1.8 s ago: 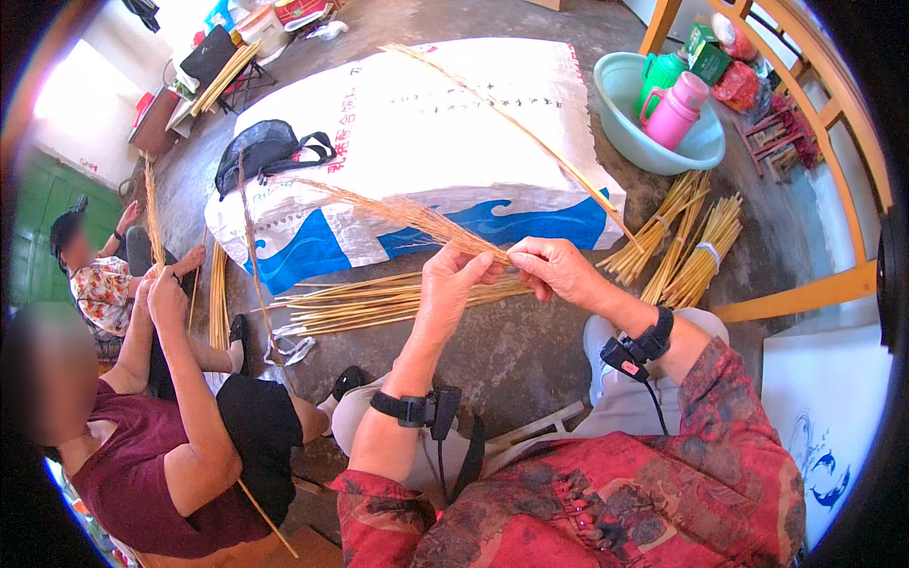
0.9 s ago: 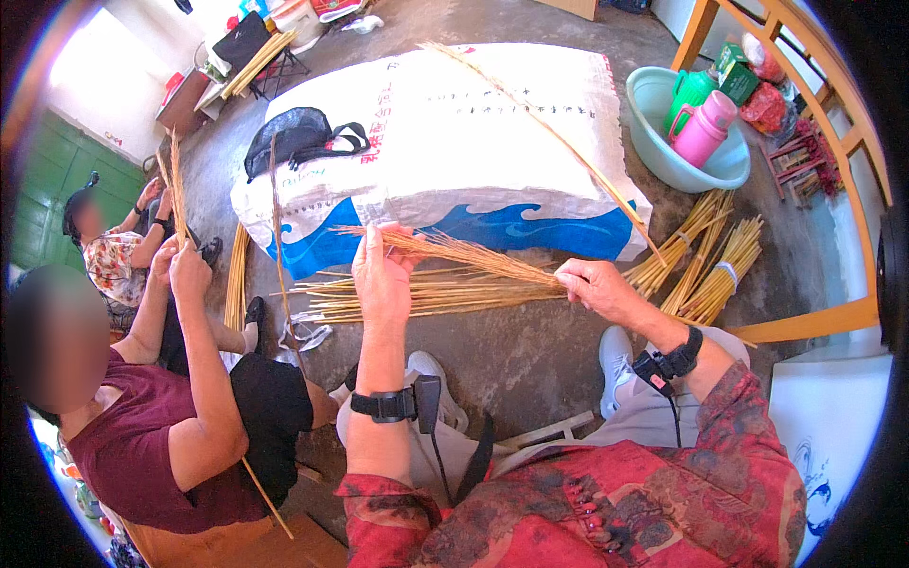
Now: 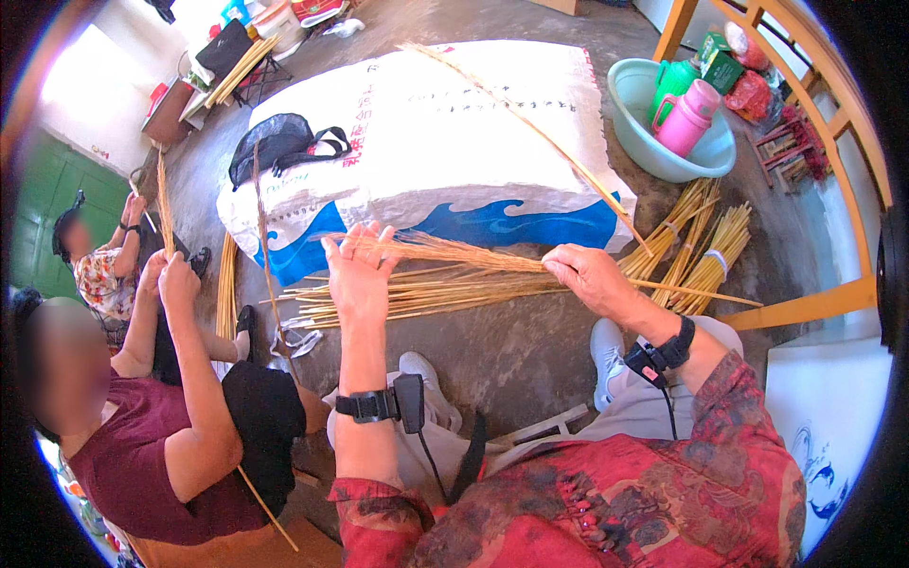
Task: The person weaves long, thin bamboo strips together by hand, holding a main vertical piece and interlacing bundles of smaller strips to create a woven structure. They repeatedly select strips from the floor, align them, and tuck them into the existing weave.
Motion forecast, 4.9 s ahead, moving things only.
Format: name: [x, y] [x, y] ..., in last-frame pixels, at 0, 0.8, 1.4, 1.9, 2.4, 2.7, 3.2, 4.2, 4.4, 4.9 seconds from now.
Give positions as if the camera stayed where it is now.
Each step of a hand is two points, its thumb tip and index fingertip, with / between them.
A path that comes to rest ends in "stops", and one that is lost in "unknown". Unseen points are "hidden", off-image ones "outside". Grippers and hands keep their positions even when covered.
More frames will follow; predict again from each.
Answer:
long straw stalk with feathery head: [540, 267] [524, 254] [508, 232] [500, 245] [502, 247] [498, 246] [499, 255] [525, 273] [528, 278] [532, 249]
left hand: [323, 240]/[362, 226] [389, 226]/[421, 229] [407, 220]/[421, 205] [436, 228]/[442, 222] [449, 233]/[454, 228] [431, 227]/[431, 222] [381, 214]/[380, 203] [318, 227]/[316, 214] [315, 229]/[305, 214] [344, 239]/[354, 231]
right hand: [551, 267]/[550, 265] [529, 265]/[523, 238] [578, 264]/[571, 260] [567, 278]/[558, 271] [562, 275]/[553, 277] [563, 277]/[558, 280] [572, 282]/[565, 290] [586, 286]/[576, 299] [582, 288]/[573, 301] [574, 267]/[566, 259]

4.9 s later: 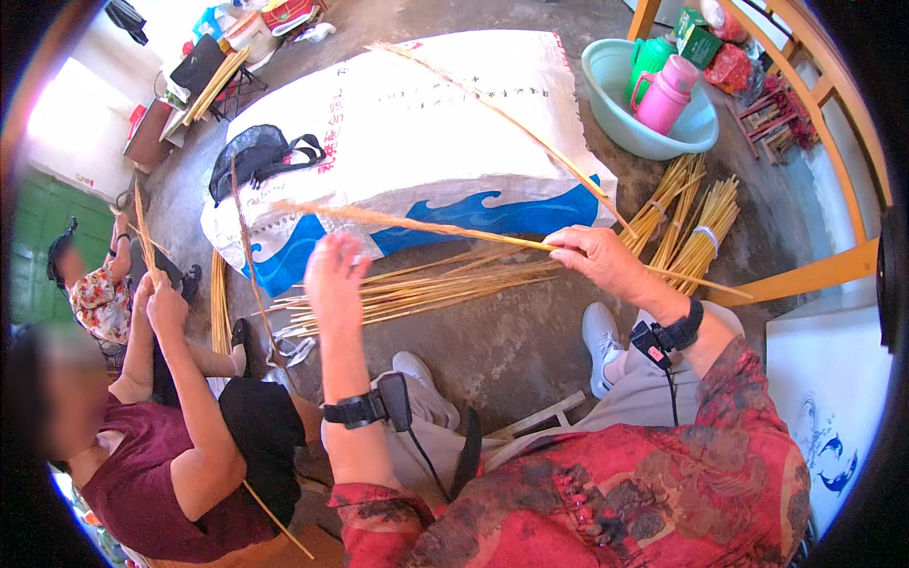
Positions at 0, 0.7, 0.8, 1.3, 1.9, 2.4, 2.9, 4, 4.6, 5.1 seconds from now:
long straw stalk with feathery head: [511, 240] [501, 234] [500, 233] [513, 252] [513, 246] [517, 219] [496, 237] [510, 238] [472, 221] [485, 247]
left hand: [324, 244]/[334, 235] [411, 233]/[421, 226] [394, 229]/[411, 224] [327, 235]/[360, 231] [303, 245]/[336, 235] [292, 250]/[325, 231] [430, 223]/[441, 218] [423, 252]/[429, 241] [351, 227]/[360, 216] [414, 239]/[420, 232]
right hand: [556, 255]/[547, 247] [554, 248]/[548, 234] [557, 249]/[551, 235] [566, 260]/[558, 245] [574, 249]/[565, 235] [571, 235]/[565, 221] [534, 249]/[529, 235] [572, 243]/[571, 232] [609, 239]/[605, 228] [553, 274]/[548, 260]

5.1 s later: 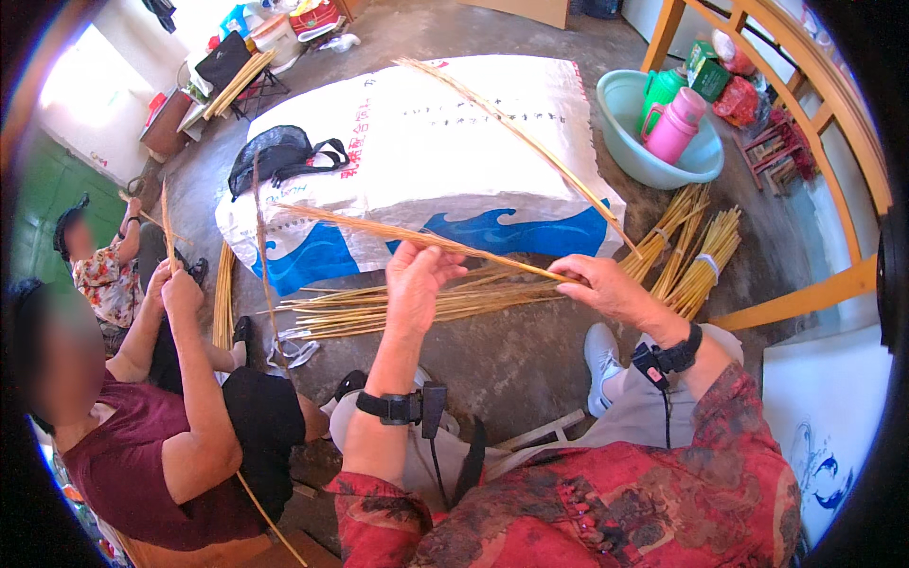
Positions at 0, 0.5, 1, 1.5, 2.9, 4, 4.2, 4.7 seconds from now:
long straw stalk with feathery head: [500, 260] [509, 270] [506, 270] [502, 247] [489, 107] [527, 167] stops
left hand: [433, 247]/[439, 241] [405, 244]/[408, 239] [424, 237]/[434, 228] [332, 233]/[338, 232] [454, 282]/[456, 276] [352, 258]/[371, 255] [337, 265]/[357, 260] [332, 273]/[351, 269]
right hand: [563, 288]/[558, 276] [556, 281]/[546, 287] [556, 281]/[547, 290] [617, 266]/[612, 256] [563, 159]/[568, 162] [504, 301]/[503, 301] [513, 307]/[513, 307] [497, 311]/[494, 306]

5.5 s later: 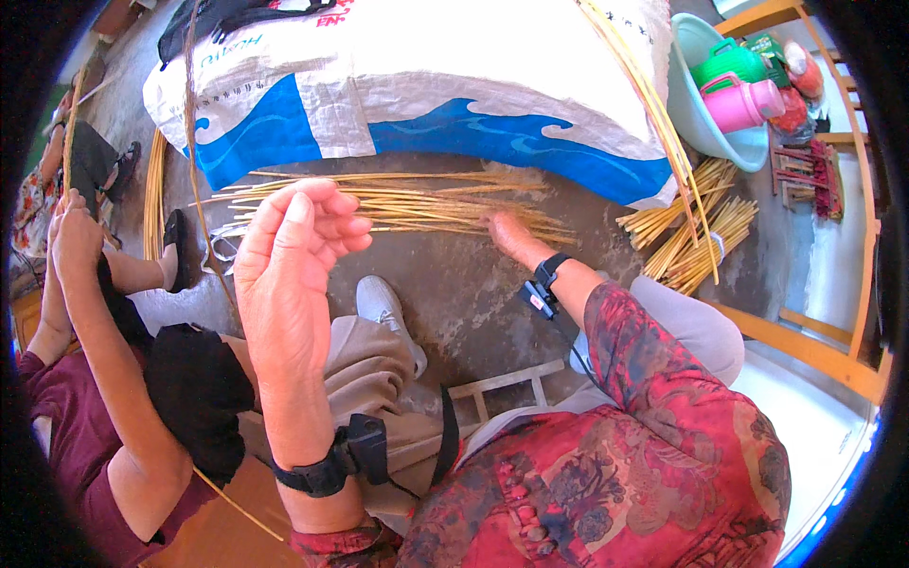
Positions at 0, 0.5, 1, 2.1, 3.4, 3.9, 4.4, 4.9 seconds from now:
long straw stalk with feathery head: hidden hidden hidden [384, 179] [609, 242] [611, 229] [681, 191] [740, 161]
left hand: [297, 201]/[327, 186] [306, 201]/[336, 187] [302, 199]/[332, 185] [237, 214]/[267, 186] [585, 244]/[584, 225] [599, 234]/[602, 215] [633, 276]/[650, 266] [637, 207]/[633, 211]
right hand: [491, 224]/[482, 223] [474, 231]/[470, 227] [476, 258]/[469, 253] [462, 190]/[460, 188] [701, 272]/[700, 257] [643, 250]/[618, 226] [787, 181]/[764, 190] [758, 177]/[732, 156]

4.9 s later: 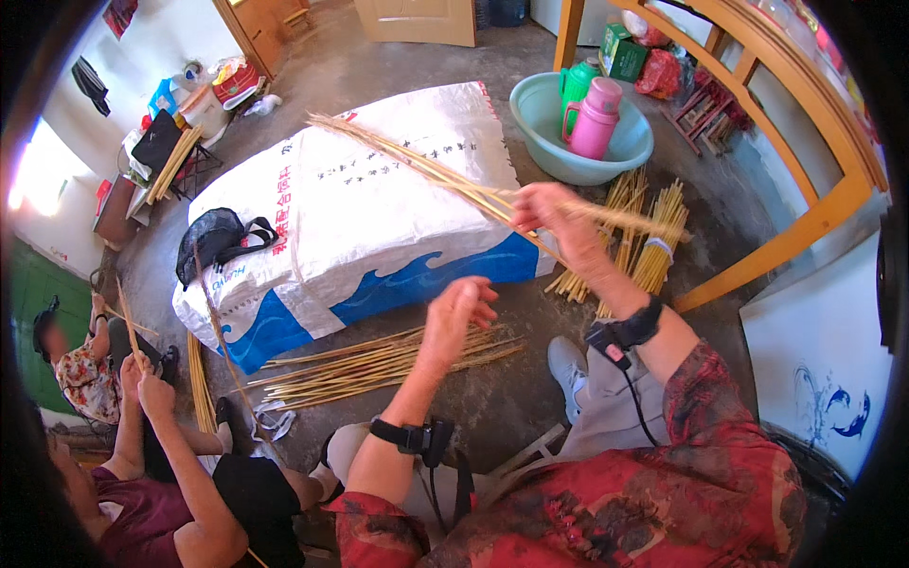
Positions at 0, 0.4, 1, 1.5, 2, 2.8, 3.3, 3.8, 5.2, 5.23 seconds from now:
long straw stalk with feathery head: [523, 199] [415, 263] [415, 285] [415, 291] [419, 305] [421, 299] [413, 299] [415, 303] [411, 310] [411, 310]
left hand: [471, 285]/[487, 287] [424, 276]/[447, 287] [418, 289]/[427, 295] [421, 298]/[428, 304] [440, 324]/[447, 326] [441, 317]/[443, 319] [433, 315]/[436, 315] [434, 313]/[434, 318] [453, 341]/[453, 321] [453, 342]/[452, 321]
right hand: [540, 197]/[521, 200] [459, 294]/[438, 280] [461, 305]/[442, 288] [456, 324]/[453, 333] [468, 351]/[462, 352] [461, 344]/[463, 350] [459, 340]/[456, 343] [452, 339]/[453, 343] stops

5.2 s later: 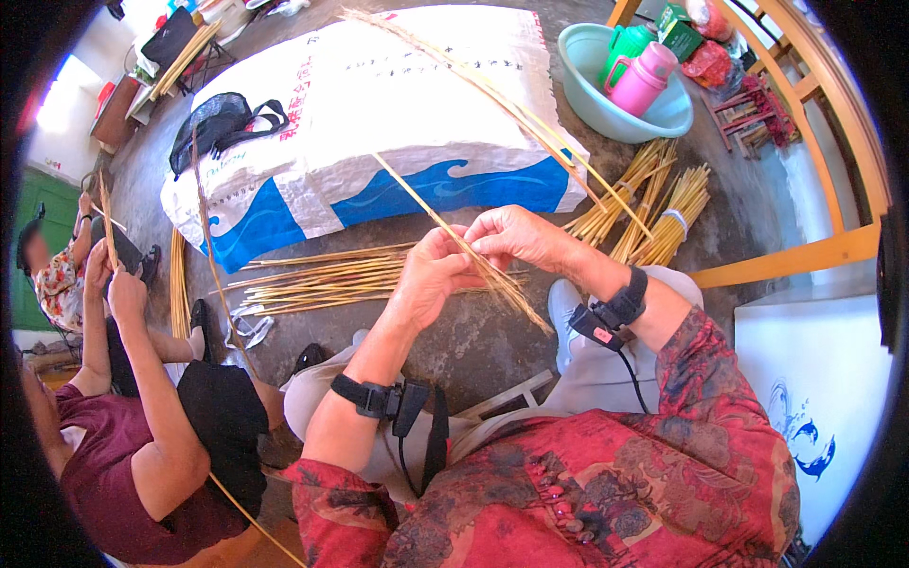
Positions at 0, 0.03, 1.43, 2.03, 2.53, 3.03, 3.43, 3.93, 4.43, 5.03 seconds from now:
left hand: [470, 253]/[471, 233] [469, 254]/[471, 232] [462, 251]/[464, 230] [458, 235]/[460, 222] [458, 244]/[460, 235] [462, 247]/[463, 238] [461, 250]/[461, 245] stops

